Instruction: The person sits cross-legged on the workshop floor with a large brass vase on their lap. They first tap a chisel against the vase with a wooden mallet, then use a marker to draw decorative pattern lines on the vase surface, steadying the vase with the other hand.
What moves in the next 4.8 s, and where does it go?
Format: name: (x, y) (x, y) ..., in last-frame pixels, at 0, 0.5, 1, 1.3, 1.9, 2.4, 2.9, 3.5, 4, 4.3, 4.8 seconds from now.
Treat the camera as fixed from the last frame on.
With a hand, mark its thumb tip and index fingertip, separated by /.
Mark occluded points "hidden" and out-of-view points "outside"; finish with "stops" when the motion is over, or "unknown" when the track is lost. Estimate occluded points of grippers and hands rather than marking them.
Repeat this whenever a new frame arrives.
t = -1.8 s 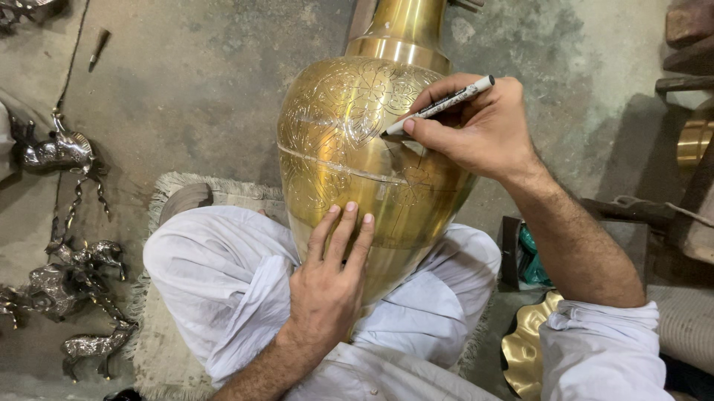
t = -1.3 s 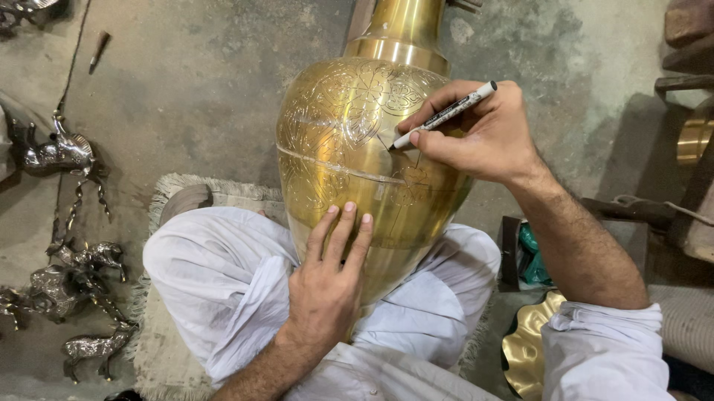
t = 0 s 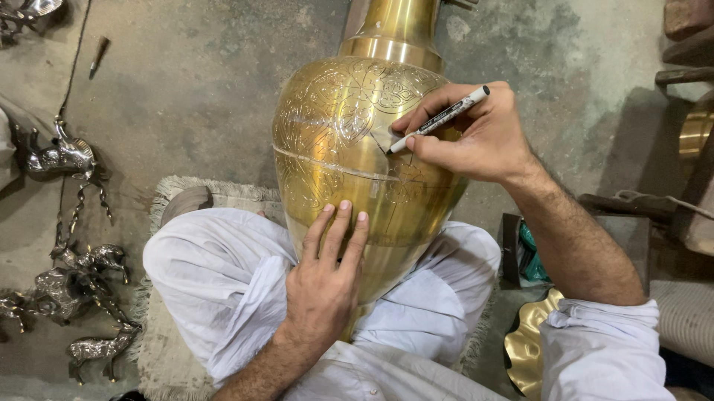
white marker pen: (437, 120) (440, 129) (502, 151) (479, 194) (467, 200) (465, 202) (470, 207) (475, 214) (470, 214) stops
right hand: (416, 138)/(413, 126) (418, 147)/(415, 136) (468, 163)/(471, 150) (451, 201)/(460, 192) (442, 202)/(447, 193) (440, 202)/(447, 195) (443, 206)/(449, 201) (446, 217)/(454, 211) stops

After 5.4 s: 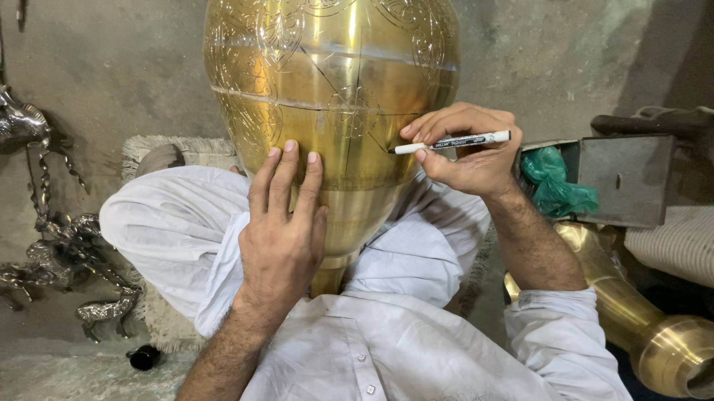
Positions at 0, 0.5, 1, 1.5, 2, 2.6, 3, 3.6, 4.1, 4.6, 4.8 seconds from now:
white marker pen: (450, 143) (451, 147) (501, 138) (447, 144) (451, 148) (475, 112) (464, 105) (461, 103) (460, 105) (455, 110) (453, 113)
right hand: (420, 147)/(428, 140) (420, 152)/(429, 145) (464, 144)/(477, 133) (419, 148)/(429, 139) (425, 153)/(435, 146) (452, 103)/(464, 96) (446, 91)/(452, 87) (444, 90)/(452, 84) (442, 92)/(450, 86) (438, 97)/(445, 94) (435, 100)/(444, 97)

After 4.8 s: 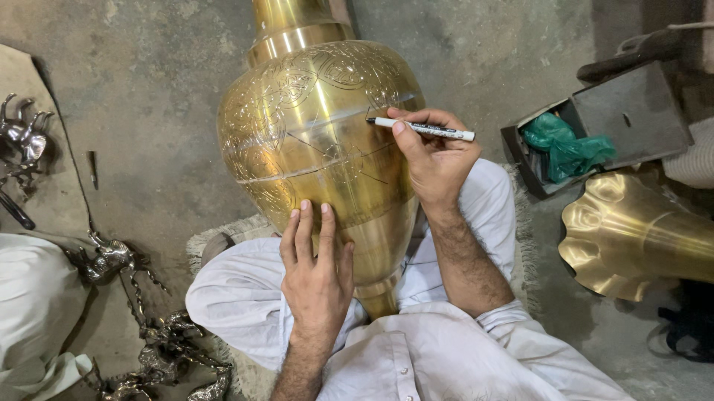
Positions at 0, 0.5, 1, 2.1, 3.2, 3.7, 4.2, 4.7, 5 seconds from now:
white marker pen: (421, 128) (417, 136) (413, 144) (440, 129) (424, 138) (417, 138) (413, 147) (418, 169) (397, 205)
right hand: (401, 125)/(408, 119) (396, 132)/(404, 125) (391, 140)/(398, 133) (421, 123)/(427, 117) (402, 136)/(410, 127) (398, 134)/(403, 127) (393, 144)/(402, 136) (394, 163)/(402, 157) (377, 199)/(384, 193)

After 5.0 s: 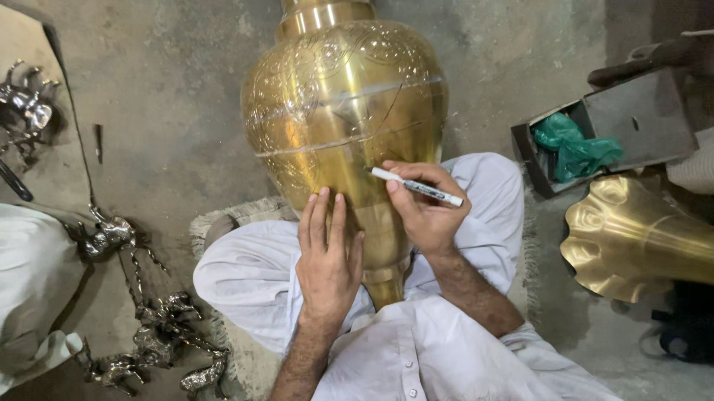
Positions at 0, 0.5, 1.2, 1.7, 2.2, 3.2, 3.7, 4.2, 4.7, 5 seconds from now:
white marker pen: (415, 186) (410, 181) (410, 183) (401, 189) (397, 196) (423, 198) (505, 196) (513, 192) (507, 205) (513, 189)
right hand: (395, 180)/(403, 173) (393, 174)/(402, 167) (390, 175)/(400, 168) (382, 181)/(391, 176) (376, 186)/(385, 181) (404, 188)/(412, 182) (495, 189)/(501, 186) (501, 188)/(506, 183) (493, 206)/(499, 197) (502, 186)/(501, 172)

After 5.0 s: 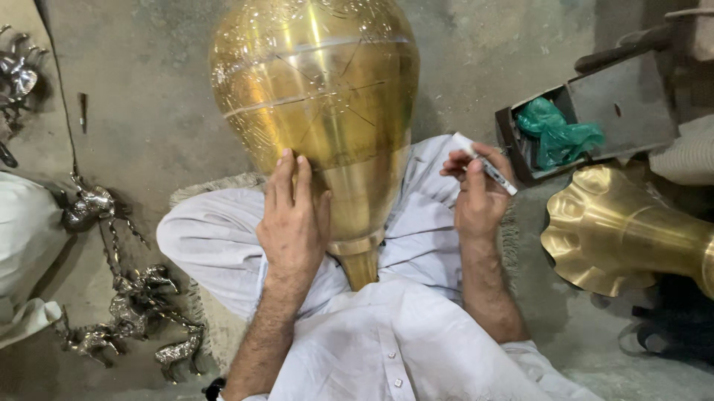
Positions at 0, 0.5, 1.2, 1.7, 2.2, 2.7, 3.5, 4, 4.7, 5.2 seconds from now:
large engraved brass vase: (320, 96) (325, 98) (336, 101) (330, 100) (328, 102) (332, 100) (312, 91) stops
white marker pen: (485, 164) (448, 52) (441, 46) (435, 41) (439, 54) (484, 123) (385, 141) stops
left hand: (326, 197)/(303, 160) (201, 126)/(206, 116) (211, 79)/(262, 72) (243, 74)/(282, 67) (267, 74)/(296, 70) (227, 93)/(245, 87) (320, 203)/(313, 168) (315, 206)/(311, 177) stops
right hand: (475, 160)/(475, 146) (446, 26)/(447, 1) (380, 38)/(382, 24) (428, 31)/(428, 2) (429, 61)/(433, 30) (483, 126)/(471, 100) (368, 142)/(370, 131) stops

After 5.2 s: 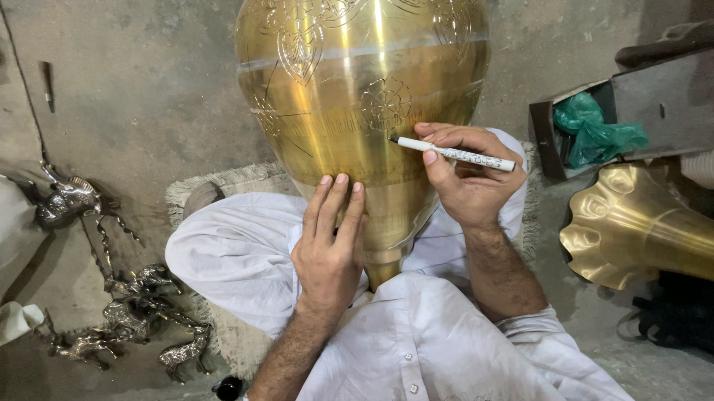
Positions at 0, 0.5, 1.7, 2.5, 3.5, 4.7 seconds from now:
white marker pen: (453, 153) (451, 147) (451, 157) (450, 163) (449, 174) (466, 20)
right hand: (432, 149)/(438, 140) (429, 146)/(438, 134) (429, 152)/(436, 146) (428, 159)/(435, 152) (426, 170)/(434, 163) (438, 20)/(447, 9)

